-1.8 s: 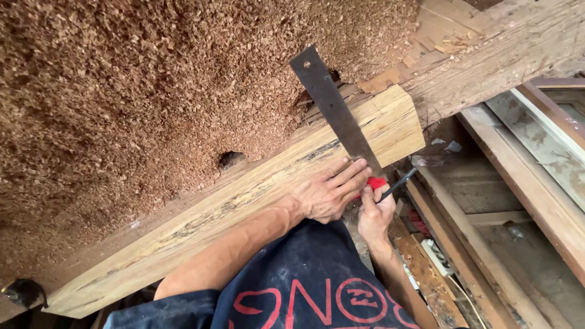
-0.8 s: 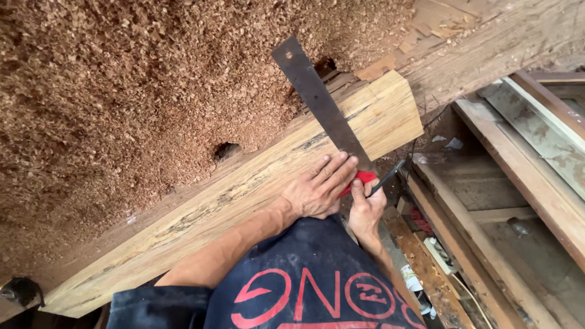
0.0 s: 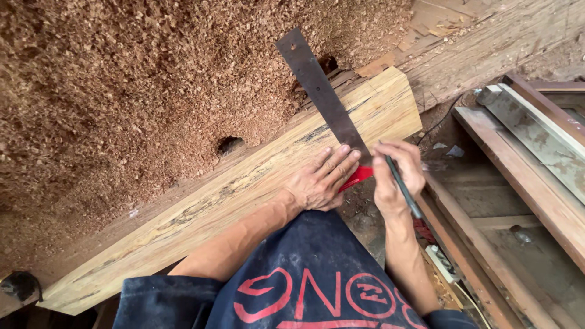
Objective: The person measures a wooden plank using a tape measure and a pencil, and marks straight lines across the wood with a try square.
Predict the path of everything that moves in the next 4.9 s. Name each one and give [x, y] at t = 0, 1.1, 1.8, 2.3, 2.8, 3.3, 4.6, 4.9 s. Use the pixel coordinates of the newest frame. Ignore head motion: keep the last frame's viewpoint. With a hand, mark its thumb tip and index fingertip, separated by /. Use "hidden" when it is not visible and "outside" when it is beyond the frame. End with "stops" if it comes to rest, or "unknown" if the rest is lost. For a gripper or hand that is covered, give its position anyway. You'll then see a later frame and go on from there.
steel try square with red handle: [335, 114] [333, 115] [339, 110] [339, 110] [340, 111] [335, 110] [361, 96] [360, 95]
dark pencil: [402, 186] [424, 187] [412, 184] [412, 183] [410, 185] [383, 153] [443, 189] [434, 168]
left hand: [338, 193]/[354, 160] [342, 190]/[355, 162] [345, 192]/[360, 162] [345, 189]/[360, 161] [345, 192]/[362, 161] [348, 193]/[361, 163] [367, 181]/[383, 149] [367, 183]/[384, 149]
right hand: [387, 157]/[384, 151] [393, 162]/[400, 161] [386, 162]/[390, 160] [387, 163]/[392, 162] [386, 153]/[394, 152] [366, 127]/[372, 127] [423, 158]/[430, 161] [411, 136]/[419, 135]

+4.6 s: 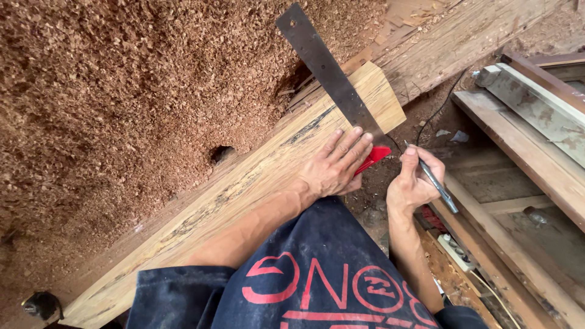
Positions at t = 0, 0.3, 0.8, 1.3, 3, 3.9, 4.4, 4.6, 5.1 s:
dark pencil: [433, 178] [418, 159] [392, 131] [429, 138] [390, 132] [416, 172] [396, 133] [417, 144] [421, 136]
pale wooden plank with dark streaks: [247, 192] [247, 192] [247, 192] [247, 192] [251, 189] [253, 179] stops
left hand: [358, 177]/[370, 144] [358, 179]/[370, 143] [360, 180]/[370, 146] [359, 181]/[368, 144] [316, 179]/[321, 151] [353, 165]/[365, 133] [356, 167]/[367, 131] [355, 166]/[364, 130] [345, 166]/[358, 132]
right hand: [411, 149]/[418, 151] [392, 129]/[401, 127] [369, 109]/[375, 108] [409, 151]/[397, 152] [356, 137]/[365, 156] [399, 151]/[403, 148] [387, 123]/[391, 125] [395, 130]/[399, 131] [399, 143]/[388, 141]

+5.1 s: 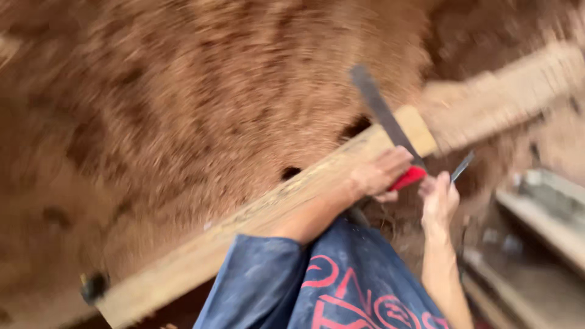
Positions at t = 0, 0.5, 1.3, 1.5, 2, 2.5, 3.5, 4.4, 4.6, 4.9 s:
steel try square with red handle: [393, 132] [383, 147] [222, 208] [235, 203] [279, 163] [189, 242] [191, 245] [249, 210] [238, 221] [217, 232]
dark pencil: [460, 170] [431, 179] [240, 177] [249, 174] [296, 126] [175, 206] [183, 203] [283, 191] [277, 223] [237, 262]
pale wooden plank with dark streaks: [274, 212] [274, 212] [251, 215] [251, 218] [296, 194] [278, 202] [257, 213] [294, 196] [271, 202] [266, 209]
left hand: [393, 192]/[407, 162] [329, 219]/[314, 203] [166, 288]/[185, 284] [166, 277]/[187, 276] [216, 239]/[217, 249] [224, 236]/[215, 252] [195, 215]/[173, 237] [168, 246]/[163, 244] [167, 249]/[159, 244] [185, 273]/[177, 255]
right hand: [440, 174]/[431, 174] [389, 174]/[395, 170] [249, 194]/[256, 193] [252, 190]/[255, 187] [299, 149]/[306, 145] [191, 210]/[191, 205] [194, 215]/[194, 207] [277, 218]/[288, 215] [263, 243]/[273, 246] [223, 272]/[225, 271]

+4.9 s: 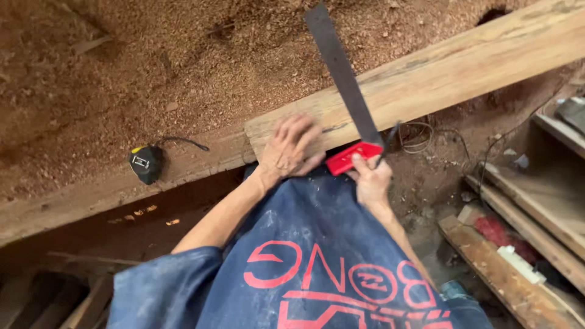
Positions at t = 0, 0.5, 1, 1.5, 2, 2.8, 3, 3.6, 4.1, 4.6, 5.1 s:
steel try square with red handle: [353, 102] [308, 106] [309, 103] [312, 103] [309, 104] [309, 98] [308, 98] [308, 98] [308, 102] [317, 95] [328, 93]
dark pencil: [388, 144] [335, 155] [360, 153] [362, 152] [362, 157] [349, 140] [340, 120] [348, 151] [356, 170] [386, 172] [398, 173]
pale wooden plank with dark streaks: [443, 75] [412, 87] stops
left hand: [320, 151]/[317, 125] [297, 187]/[323, 146] [296, 175]/[315, 145] [298, 170]/[316, 144] [298, 169]/[317, 142] [300, 167]/[317, 142] [299, 169]/[317, 143] [301, 168]/[316, 144] [302, 174]/[317, 145] [309, 166]/[325, 140] [316, 160]/[334, 136]
right hand: [358, 156]/[363, 155] [311, 164]/[309, 158] [332, 159]/[338, 170] [334, 159]/[341, 170] [333, 160]/[341, 173] [331, 117]/[335, 112] [320, 100]/[326, 93] [330, 129]/[333, 127] [341, 152]/[344, 151] [361, 152]/[365, 151] [374, 150]/[379, 151]

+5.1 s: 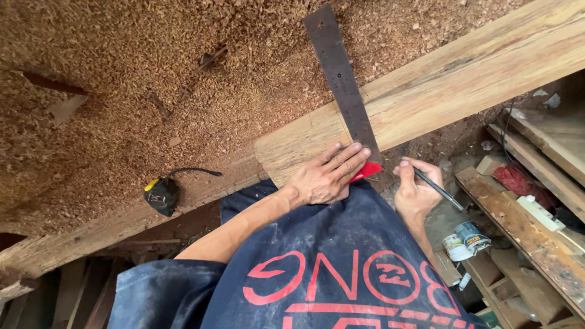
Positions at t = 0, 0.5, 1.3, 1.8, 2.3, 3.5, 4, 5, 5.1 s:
dark pencil: [435, 187] [421, 171] [415, 173] [419, 172] [446, 181] [412, 142] [453, 167] [411, 155] [413, 153]
left hand: [344, 183]/[362, 157] [346, 182]/[365, 156] [349, 181]/[367, 158] [350, 182]/[366, 157] [350, 181]/[367, 156] [354, 178]/[371, 154] stops
right hand: [406, 161]/[412, 161] [393, 143]/[401, 139] [389, 151]/[395, 148] [389, 148]/[395, 145] [416, 157]/[422, 152] [382, 116]/[392, 111] [423, 158]/[414, 154] [371, 165]/[386, 172] [373, 165]/[387, 172]

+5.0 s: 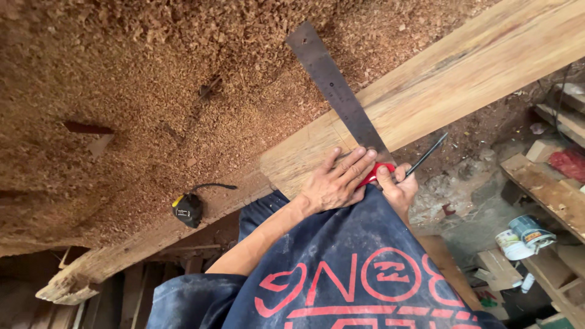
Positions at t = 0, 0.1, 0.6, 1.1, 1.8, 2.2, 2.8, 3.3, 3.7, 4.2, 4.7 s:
dark pencil: [424, 156] [425, 154] [422, 154] [450, 166] [443, 159] [412, 153] [412, 153] [416, 150] [416, 150] [439, 143] [413, 162]
right hand: [382, 169]/[398, 176] [384, 169]/[400, 176] [381, 168]/[397, 175] [422, 170]/[410, 159] [412, 160]/[406, 149] [391, 162]/[389, 151] [391, 162]/[386, 151] [394, 160]/[390, 150] [401, 158]/[396, 146] [384, 144]/[398, 133] [379, 139]/[383, 135]

